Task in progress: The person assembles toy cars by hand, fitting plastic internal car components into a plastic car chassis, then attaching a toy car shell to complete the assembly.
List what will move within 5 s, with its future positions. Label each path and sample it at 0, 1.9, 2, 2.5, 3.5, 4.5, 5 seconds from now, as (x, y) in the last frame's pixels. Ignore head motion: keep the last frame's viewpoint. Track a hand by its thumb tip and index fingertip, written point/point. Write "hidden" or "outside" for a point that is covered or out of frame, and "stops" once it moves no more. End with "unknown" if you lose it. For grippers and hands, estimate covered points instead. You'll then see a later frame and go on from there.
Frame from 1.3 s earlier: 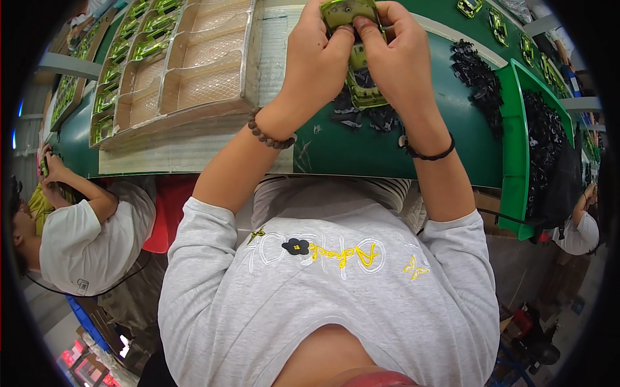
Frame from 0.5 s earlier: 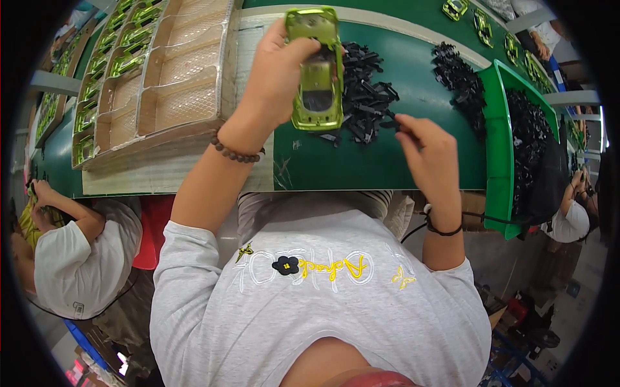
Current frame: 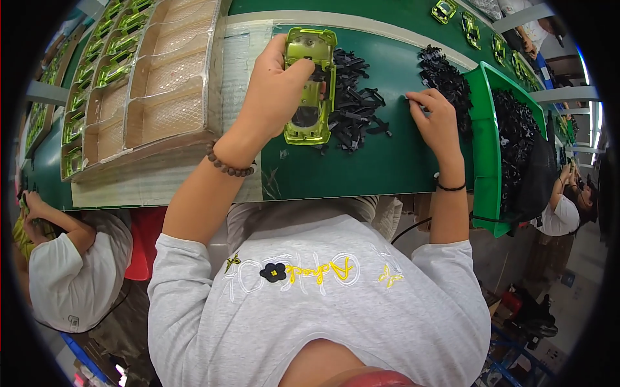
green toy car shell: (309, 87) outside outside stops
green toy car shell: (113, 74) (123, 58) (126, 61) (239, 15) (315, 58) (319, 76) (327, 82)
black plastic interior insert: hidden hidden hidden (453, 101) (426, 95) (323, 70) (326, 65)
left hand: (310, 60)/(316, 43) (130, 51)/(130, 65) (121, 50)/(127, 68) (215, 21)/(203, 0) (281, 32)/(308, 25) (288, 27)/(337, 66) (322, 62)/(325, 49)
right hand: (415, 104)/(412, 94) outside outside (459, 105)/(458, 90) (426, 98)/(421, 87) (346, 95)/(326, 79) (344, 86)/(338, 76)

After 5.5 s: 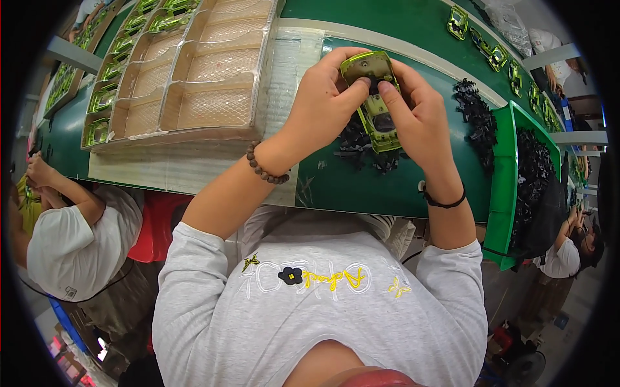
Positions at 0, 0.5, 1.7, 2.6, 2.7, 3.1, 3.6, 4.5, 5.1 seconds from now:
green toy car shell: (374, 101) (370, 98) (367, 107) (364, 99) (363, 99) (365, 104) (416, 120) (360, 110) (357, 124)
black plastic interior insert: (374, 86) (369, 85) (368, 86) (369, 82) (367, 83) (370, 88) (359, 88) (358, 92) (375, 112)
small black plastic strip: hidden hidden hidden hidden hidden hidden hidden (429, 120) (359, 67)
left hand: (368, 82)/(370, 58) (364, 80)/(363, 54) (351, 54)/(383, 64) (357, 77)/(361, 64) (356, 78)/(358, 65) (361, 79)/(365, 63) (357, 83)/(363, 65) (357, 86)/(357, 68) (368, 96)/(367, 84)
right hand: (383, 85)/(380, 64) (375, 91)/(380, 61) (373, 117)/(368, 98) (367, 111)/(364, 93) (366, 112)/(364, 94) (372, 96)/(399, 68) (367, 83)/(362, 75) (432, 123)/(429, 106) (384, 86)/(372, 65)

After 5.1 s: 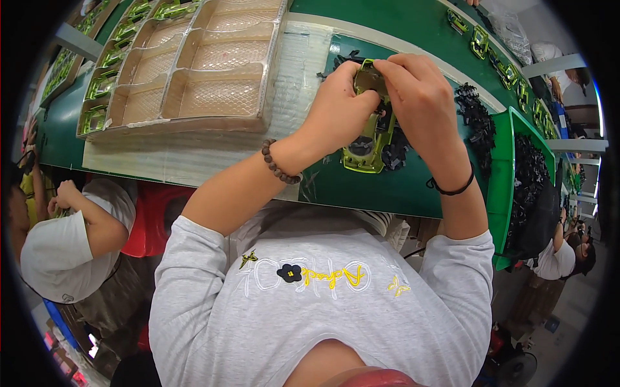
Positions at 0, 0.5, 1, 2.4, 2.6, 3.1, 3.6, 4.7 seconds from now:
green toy car shell: (371, 118) (378, 71) outside (500, 52) stops
green toy car shell: (174, 11) (174, 11) (194, 5) (363, 88) (365, 90) (367, 87) (364, 95) (361, 90)
black plastic interior insert: hidden hidden hidden (436, 117) (431, 120) (421, 120) hidden (422, 108)
left hand: (374, 93)/(373, 81) (307, 37)/(300, 18) outside/(196, 2) (353, 59)/(365, 56) (350, 56)/(370, 59) (350, 47)/(383, 64) (349, 64)/(364, 65) (346, 55)/(371, 60)
right hand: (392, 84)/(381, 63) (410, 49)/(401, 42) (410, 12)/(412, 13) (442, 118)/(437, 107) (445, 116)/(438, 106) (432, 127)/(428, 117) (570, 78)/(575, 72) (441, 126)/(429, 116)

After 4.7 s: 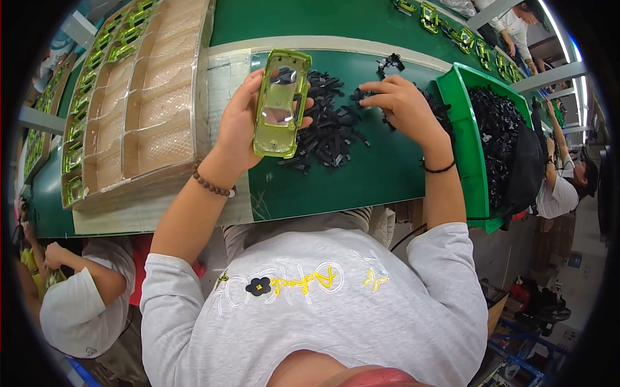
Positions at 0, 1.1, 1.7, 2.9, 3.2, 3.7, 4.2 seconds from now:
green toy car shell: (282, 104) (273, 102) (278, 97) (260, 105) (275, 113) (282, 123) (287, 127)
black plastic interior insert: (361, 97) (287, 89) (282, 77) (262, 87) (285, 97) (302, 108) (306, 109)
small black plastic strip: hidden hidden hidden (371, 137) (363, 114) (270, 74) hidden
left hand: (259, 76)/(287, 71) (237, 57)/(301, 85) (273, 83)/(267, 61) (255, 79)/(268, 71) (274, 88)/(283, 77) (282, 95)/(287, 88) (290, 99)/(291, 93)
right hand: (386, 108)/(369, 103) (306, 114)/(285, 104) (299, 98)/(289, 86) (371, 141)/(372, 129) (371, 116)/(366, 108) (296, 83)/(281, 70) (301, 69)/(292, 59)

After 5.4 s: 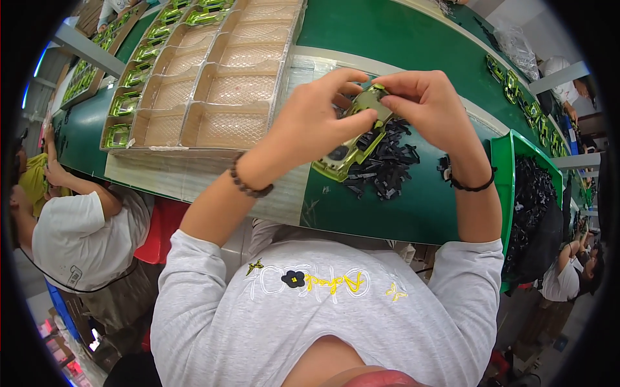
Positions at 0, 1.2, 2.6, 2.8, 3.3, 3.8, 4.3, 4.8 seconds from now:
green toy car shell: (354, 134) hidden (401, 50) (401, 50) (401, 50) hidden hidden hidden
green toy car shell: (205, 17) outside (362, 126) (362, 126) (363, 133) (364, 137) (346, 128) (349, 134)
black plastic interior insert: hidden (457, 157) (363, 106) (363, 107) (365, 116) (363, 118) (349, 111) (354, 120)
left hand: (364, 103)/(360, 80) outside (350, 92)/(374, 77) (351, 102)/(361, 86) (358, 108)/(359, 90) (361, 114)/(358, 99) (344, 102)/(354, 90) (349, 108)/(362, 96)
right hand: (389, 98)/(378, 82) (466, 158)/(465, 150) (377, 131)/(365, 116) (375, 134)/(367, 118) (368, 123)/(385, 87) (368, 111)/(368, 97) (382, 197)/(387, 188) (394, 183)/(394, 168)

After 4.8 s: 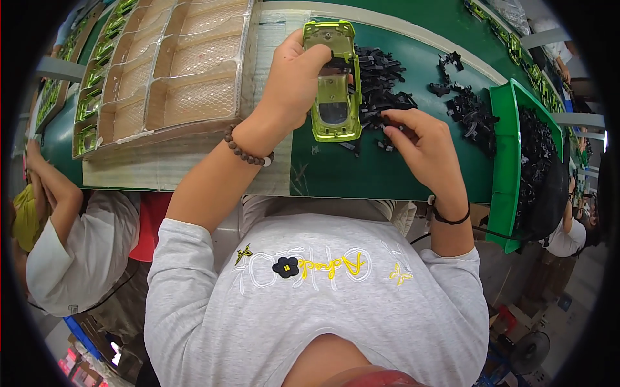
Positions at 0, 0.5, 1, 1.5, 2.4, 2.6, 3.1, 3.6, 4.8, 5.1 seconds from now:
green toy car shell: (332, 81) (328, 85) (334, 85) (328, 96) outside outside outside stops
green toy car shell: hidden hidden hidden hidden outside outside outside outside (327, 85) (339, 72)
black plastic interior insert: (335, 66) (338, 68) (349, 70) (362, 83) hidden hidden hidden hidden hidden hidden
small black plastic strip: (389, 121) (430, 71) (355, 42) (334, 37) hidden hidden hidden hidden hidden hidden
black plastic interior insert: hidden hidden hidden hidden hidden hidden (448, 59) (447, 67) (340, 71) (345, 59)
left hand: (328, 52)/(341, 39) (332, 43)/(344, 49) (343, 55)/(349, 39) (353, 65)/(348, 49) outside outside outside outside (297, 11)/(363, 67) (330, 34)/(358, 56)
right hand: (390, 133)/(389, 116) (432, 76)/(423, 57) (373, 40)/(368, 26) (363, 52)/(347, 32) outside outside (460, 19)/(464, 13) (450, 65)/(443, 60) (373, 103)/(353, 78) (371, 88)/(357, 67)

